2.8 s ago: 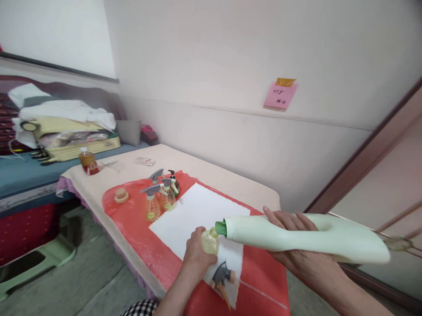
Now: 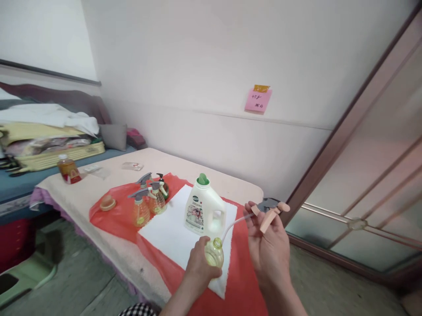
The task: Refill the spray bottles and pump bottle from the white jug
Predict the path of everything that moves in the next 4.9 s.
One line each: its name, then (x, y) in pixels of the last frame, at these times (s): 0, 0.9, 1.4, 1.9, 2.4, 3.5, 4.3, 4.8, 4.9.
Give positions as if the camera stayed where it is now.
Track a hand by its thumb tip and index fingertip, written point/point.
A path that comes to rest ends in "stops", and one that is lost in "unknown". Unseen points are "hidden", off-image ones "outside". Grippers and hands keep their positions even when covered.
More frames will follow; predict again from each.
amber-yellow spray bottle: hidden (215, 255) (215, 255) (216, 259) (216, 258) (225, 269) (223, 265) (230, 263) (227, 263)
grey spray head with peach trigger: (270, 208) (229, 244) (229, 241) (230, 239) (226, 238) (226, 230) (234, 238) (247, 222) (246, 221)
right hand: (259, 211)/(263, 207) (225, 251)/(224, 239) (225, 247)/(222, 238) (227, 246)/(223, 236) (222, 245)/(223, 235) (227, 240)/(221, 233) (226, 245)/(224, 243) (240, 232)/(235, 233) (241, 230)/(234, 232)

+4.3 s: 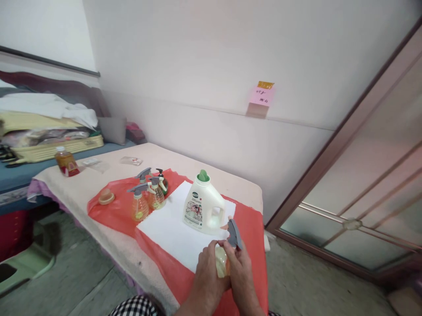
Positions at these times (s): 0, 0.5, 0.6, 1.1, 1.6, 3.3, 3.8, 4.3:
amber-yellow spray bottle: (222, 261) (229, 259) (226, 259) (223, 248) (229, 248) (234, 250) (245, 208) (244, 208)
grey spray head with peach trigger: (233, 234) (248, 220) (247, 219) (255, 220) hidden (263, 228) (252, 195) (249, 192)
left hand: (232, 275)/(218, 242) (214, 244)/(218, 234) (214, 242)/(233, 253) (231, 267)/(212, 233) (214, 244)/(221, 233) (231, 272)/(216, 237) (222, 263)/(214, 236) (221, 259)/(213, 234)
right hand: (225, 241)/(223, 238) (240, 229)/(234, 230) (241, 227)/(234, 228) (248, 228)/(239, 225) unknown

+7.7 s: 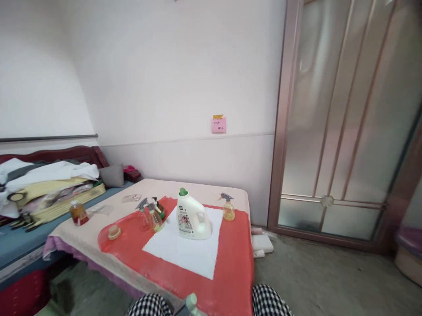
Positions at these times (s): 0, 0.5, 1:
grey spray head with pale green trigger: hidden (127, 265) (131, 225)

